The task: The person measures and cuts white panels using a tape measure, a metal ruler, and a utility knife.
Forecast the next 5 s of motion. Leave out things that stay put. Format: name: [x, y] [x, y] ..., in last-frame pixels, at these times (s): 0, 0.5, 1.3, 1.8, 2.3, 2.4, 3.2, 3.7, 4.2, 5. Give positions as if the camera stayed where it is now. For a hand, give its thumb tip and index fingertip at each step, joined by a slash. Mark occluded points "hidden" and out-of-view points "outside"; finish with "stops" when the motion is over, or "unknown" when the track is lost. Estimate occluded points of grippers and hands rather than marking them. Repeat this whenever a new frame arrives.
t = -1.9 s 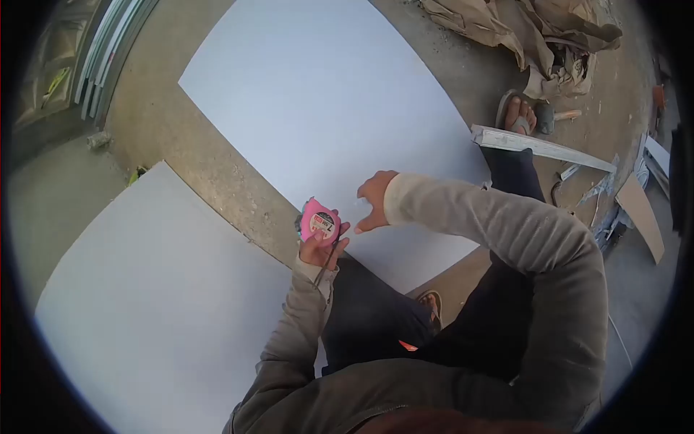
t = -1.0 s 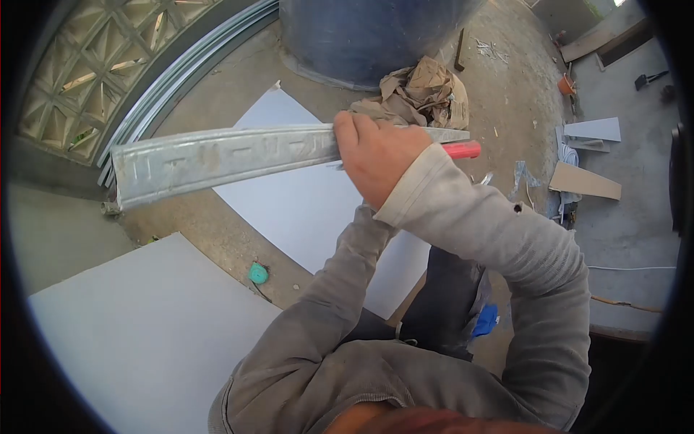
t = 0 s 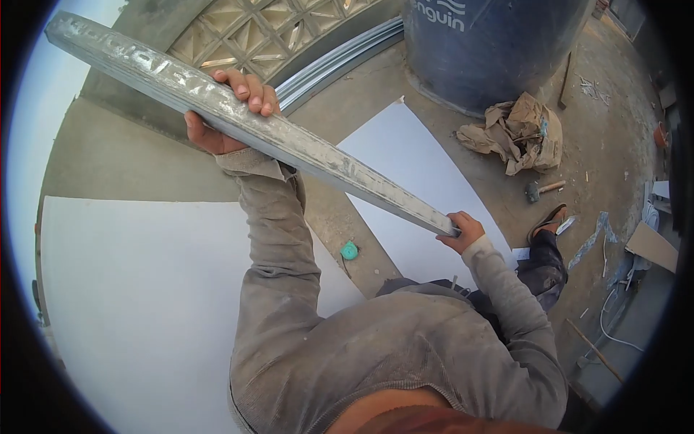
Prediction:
long metal straightedge: [284, 139] [401, 148] [439, 180] [443, 191] [445, 195] [445, 195] [456, 203] [468, 217] [466, 214] [461, 209]
red utility knife: hidden hidden [494, 256] [478, 304] [480, 302] [479, 301] [480, 297] stops
left hand: [184, 124]/[215, 75] [366, 107]/[364, 111] [423, 163]/[408, 152] [424, 160]/[408, 149] [425, 160]/[411, 148] [426, 160]/[412, 148] [424, 160]/[409, 148] [426, 160]/[411, 152] [420, 161]/[405, 148] [421, 161]/[405, 150]
right hand: [441, 239]/[449, 218] [457, 253]/[458, 235] [470, 244]/[475, 232] [499, 282]/[506, 288] [502, 287]/[499, 294] [501, 287]/[498, 293] [505, 285]/[499, 294] [508, 287]/[503, 294] stops

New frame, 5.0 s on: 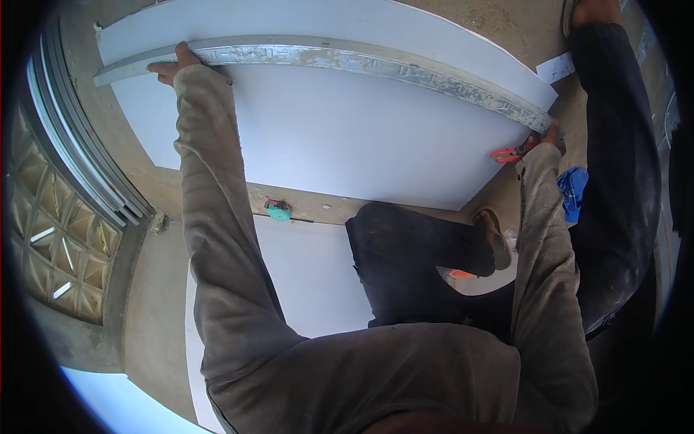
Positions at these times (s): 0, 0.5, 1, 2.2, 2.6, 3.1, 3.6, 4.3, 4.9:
long metal straightedge: [342, 58] [330, 56] [327, 52] [329, 51] [330, 49] [339, 52] [341, 50] [336, 21] [217, 18]
left hand: [184, 45]/[152, 72] [186, 43]/[152, 67] [182, 37]/[149, 61] [184, 32]/[147, 57] [185, 29]/[145, 56] [183, 24]/[146, 54] [184, 28]/[146, 55] [296, 142]/[253, 166] [299, 155]/[259, 161]
right hand: [556, 119]/[546, 127] [556, 120]/[546, 126] [556, 123]/[543, 128] [550, 120]/[538, 124] [550, 119]/[536, 118] [547, 120]/[540, 122] [552, 123]/[542, 121] [486, 119]/[503, 108] [220, 77]/[188, 64]

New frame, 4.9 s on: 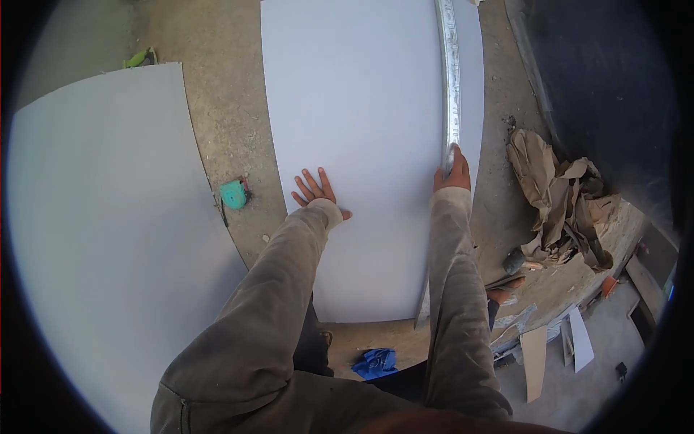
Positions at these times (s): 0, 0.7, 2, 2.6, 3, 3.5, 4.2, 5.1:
long metal straightedge: [451, 130] [433, 135] [439, 247] [445, 288] [450, 332] [450, 332] [431, 294] [426, 289]
red utility knife: hidden [467, 224] outside [437, 359] [446, 350] [459, 336] [502, 331] [502, 328]
left hand: [350, 215]/[317, 171] [348, 219]/[319, 170] [314, 292]/[312, 288] [319, 362]/[318, 361] [345, 388]/[345, 387] outside/[305, 433] [429, 318]/[412, 316] [429, 314]/[413, 312]
right hand: [443, 171]/[458, 148] [446, 176]/[455, 149] outside [421, 344]/[423, 334] [400, 370]/[396, 361] [473, 325]/[470, 317] [505, 311]/[495, 310] [504, 310]/[492, 308]

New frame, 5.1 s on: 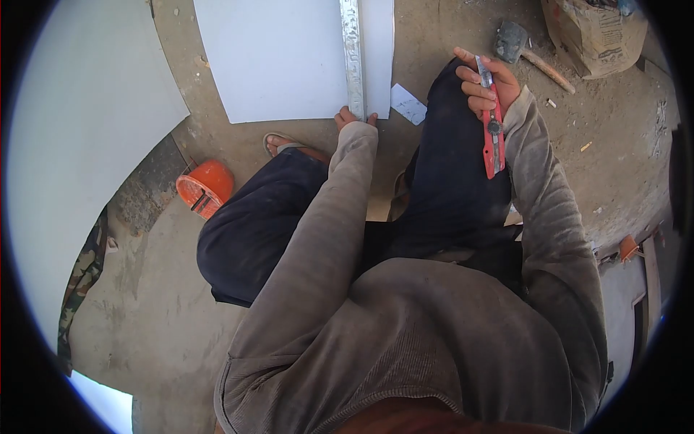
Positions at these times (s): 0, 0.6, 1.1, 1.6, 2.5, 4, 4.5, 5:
long metal straightedge: [351, 49] [353, 54] outside outside outside outside outside outside
red utility knife: [492, 122] [489, 119] [494, 118] outside outside outside outside [441, 50]
left hand: [374, 118]/[346, 110] [368, 121]/[348, 108] [339, 54]/[312, 50] outside outside [364, 106]/[343, 132] [358, 104]/[341, 138] [278, 121]/[260, 133]
right hand: [485, 61]/[456, 53] [482, 57]/[452, 50] [488, 54]/[459, 49] outside outside outside outside [390, 6]/[393, 3]

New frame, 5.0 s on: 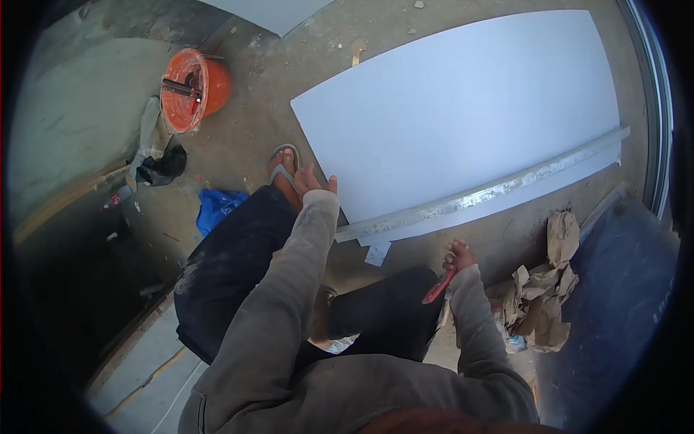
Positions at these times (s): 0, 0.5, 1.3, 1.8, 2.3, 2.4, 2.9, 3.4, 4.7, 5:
long metal straightedge: [493, 192] [493, 192] [493, 192] [448, 209] [423, 214] [423, 214] [479, 196] [513, 185] [528, 169] [529, 169]
red utility knife: [439, 285] [428, 308] [395, 253] [395, 249] [395, 246] [398, 257] hidden hidden hidden hidden
left hand: [332, 180]/[312, 166] [413, 161]/[411, 141] [538, 177]/[547, 169] [551, 253]/[559, 243] [555, 79]/[589, 39] [601, 153]/[620, 165] [547, 229]/[548, 225] [560, 168]/[579, 162] [588, 154]/[601, 149] [587, 152]/[600, 147]
right hand: [456, 244]/[457, 241] [440, 281]/[439, 276] [430, 238]/[426, 236] [423, 218]/[433, 223] [444, 236]/[438, 243] [446, 252]/[443, 253] [400, 220]/[411, 231] [402, 215]/[414, 225] [388, 215]/[404, 224] [390, 218]/[406, 224]

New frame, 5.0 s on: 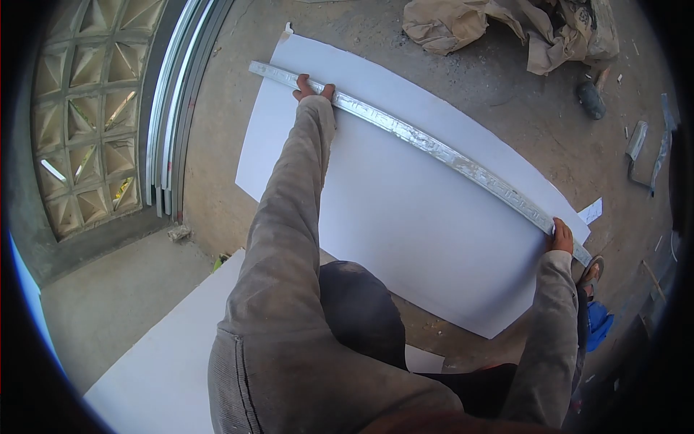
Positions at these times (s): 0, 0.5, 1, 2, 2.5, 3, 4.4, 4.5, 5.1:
long metal straightedge: [426, 142] [427, 142] [429, 145] [449, 157] [482, 181] [447, 159] [428, 147] stops
right hand: [555, 239]/[556, 220] [554, 239]/[555, 220] [554, 240]/[556, 220] [552, 239]/[555, 221] [571, 262]/[585, 249] [567, 259]/[577, 244] stops

